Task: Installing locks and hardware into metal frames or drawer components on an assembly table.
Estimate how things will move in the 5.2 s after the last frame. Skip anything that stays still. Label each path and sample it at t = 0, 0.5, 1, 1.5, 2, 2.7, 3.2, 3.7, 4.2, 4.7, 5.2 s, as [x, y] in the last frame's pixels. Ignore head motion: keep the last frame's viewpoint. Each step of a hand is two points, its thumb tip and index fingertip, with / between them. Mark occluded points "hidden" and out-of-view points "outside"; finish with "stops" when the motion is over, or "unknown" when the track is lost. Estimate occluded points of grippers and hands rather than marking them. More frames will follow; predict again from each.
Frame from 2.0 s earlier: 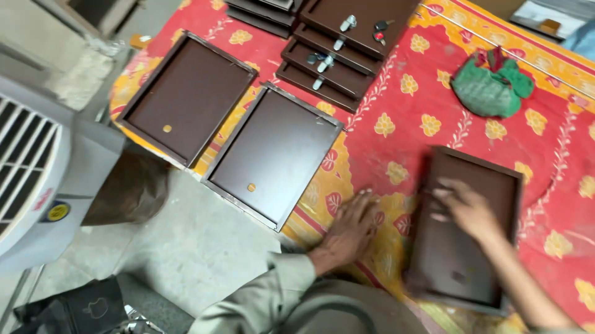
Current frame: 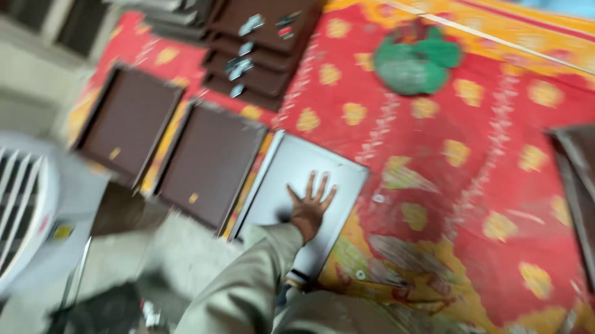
brown metal door panel: hidden hidden outside [405, 264] [380, 275] stops
brown metal door panel: hidden hidden hidden outside outside outside outside outside [488, 134] [463, 156] [463, 156]
left hand: [312, 213]/[335, 186] [313, 217]/[342, 188] [309, 214]/[340, 184] [306, 245]/[339, 190] [299, 245]/[333, 188] [299, 241]/[332, 181] [298, 217]/[332, 187] [299, 213]/[332, 187] [302, 221]/[328, 193] [306, 232]/[335, 200] [327, 261]/[347, 220]

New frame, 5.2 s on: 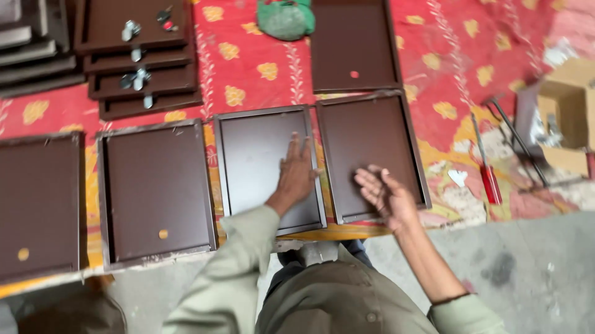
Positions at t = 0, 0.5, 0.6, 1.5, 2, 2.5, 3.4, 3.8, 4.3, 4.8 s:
small plastic bag with red-capped lock: hidden hidden hidden hidden hidden hidden [448, 172] [492, 157] [433, 159] [352, 162]
left hand: [319, 180]/[309, 139] [341, 227]/[343, 188] [328, 221]/[333, 192] [337, 232]/[322, 168] [346, 229]/[331, 166] [350, 227]/[335, 164] [345, 212]/[336, 162] [349, 217]/[335, 158] [346, 219]/[332, 157] [348, 223]/[322, 180]
right hand: [383, 169]/[367, 167] [384, 213]/[345, 206] [411, 221]/[385, 209] [518, 152]/[516, 149] [499, 154]/[498, 145] [503, 154]/[502, 152] [457, 149]/[451, 154] [486, 160]/[487, 156] [492, 163]/[503, 163] [507, 158]/[508, 150]

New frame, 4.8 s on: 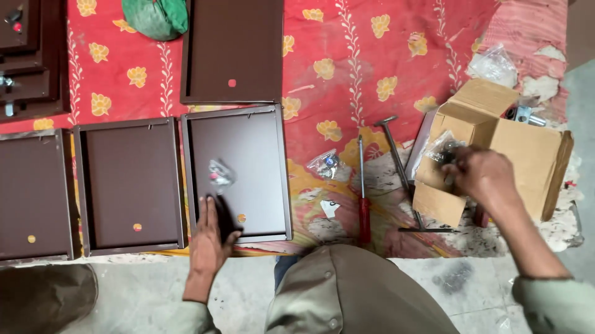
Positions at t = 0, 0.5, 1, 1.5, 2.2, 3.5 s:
small plastic bag of lock parts: [327, 165] [327, 165] [327, 165] [327, 165] [327, 165] [286, 213]
small plastic bag of lock parts: [444, 150] [446, 145] [349, 198] [114, 200] stops
small plastic bag with red-capped lock: hidden hidden [406, 190] [352, 208] [16, 195] [16, 195]
left hand: [238, 235]/[208, 194] [258, 237]/[234, 217] [343, 210]/[343, 179] [273, 216]/[270, 193] [205, 198]/[205, 184] [275, 213]/[280, 207]
right hand: [445, 166]/[451, 155] [469, 147]/[477, 144] [399, 185]/[396, 181] [359, 194]/[347, 183] unknown

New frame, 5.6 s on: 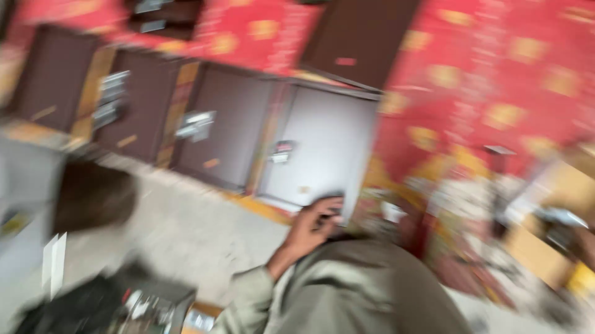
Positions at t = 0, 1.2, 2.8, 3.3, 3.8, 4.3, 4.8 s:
open cardboard box: [553, 218] [553, 218] [553, 218] [553, 218] [553, 218] outside [543, 46]
flat silver cam latch: hidden [337, 173] [123, 100] stops
flat silver cam latch: hidden [447, 228] [310, 154] stops
left hand: [335, 218]/[337, 199] [360, 173]/[356, 177] [270, 204]/[275, 197] [276, 193]/[276, 185] [314, 212]/[316, 198] [305, 211]/[310, 198] [301, 215]/[305, 201]
right hand: [569, 230]/[563, 226] [447, 211]/[430, 210] unknown

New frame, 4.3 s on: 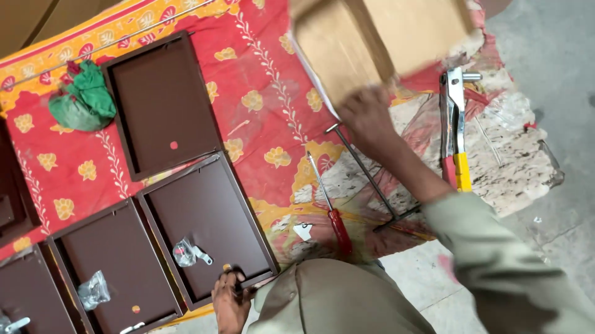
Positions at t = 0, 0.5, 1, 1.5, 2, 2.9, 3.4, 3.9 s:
brown metal door panel: [206, 230] [206, 230] [206, 230] [212, 212] [289, 190] [269, 186] [252, 185] [201, 232]
open cardboard box: [342, 51] [301, 36] stops
crumpled clear plastic bag: [416, 48] [428, 43] hidden hidden hidden hidden hidden hidden
left hand: [246, 291]/[240, 278] [248, 295]/[241, 282] [253, 289]/[246, 276] [213, 313]/[196, 303] outside [203, 288]/[188, 283] [196, 304]/[185, 299] [190, 304]/[180, 292]
right hand: [346, 121]/[340, 113] [405, 90]/[426, 63] [364, 149]/[367, 131] [267, 219]/[282, 201] [346, 192]/[359, 199] [310, 182]/[321, 192] [298, 203]/[305, 189] [202, 256]/[206, 237]

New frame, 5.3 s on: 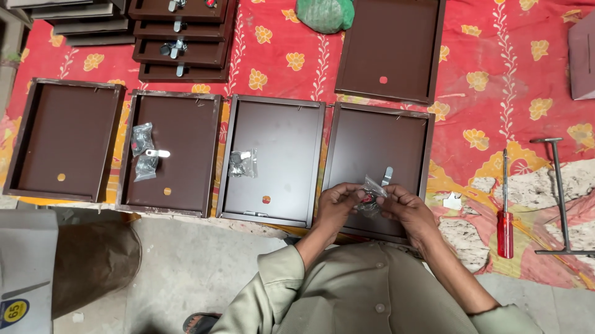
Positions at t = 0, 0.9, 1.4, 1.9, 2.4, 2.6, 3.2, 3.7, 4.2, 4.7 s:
small plastic bag with red-capped lock: [369, 197] [364, 201] [367, 199] [358, 196] [356, 198] [359, 198] [352, 199] [354, 205] [371, 190] [356, 195]
left hand: [365, 194]/[366, 190] [353, 189]/[355, 192] [355, 190]/[357, 184] [362, 193]/[362, 193] [360, 194]/[361, 197] [362, 198]/[359, 197] [352, 198]/[347, 197] [348, 204]/[356, 197] [367, 195]/[373, 185] [352, 183]/[366, 179]
right hand: [381, 199]/[378, 193] [367, 209]/[366, 210] [373, 207]/[369, 207] [362, 199]/[368, 200] [371, 202]/[368, 205] [366, 201]/[368, 207] [370, 199]/[373, 200] [372, 206]/[370, 206] [395, 190]/[389, 190] [370, 187]/[371, 184]

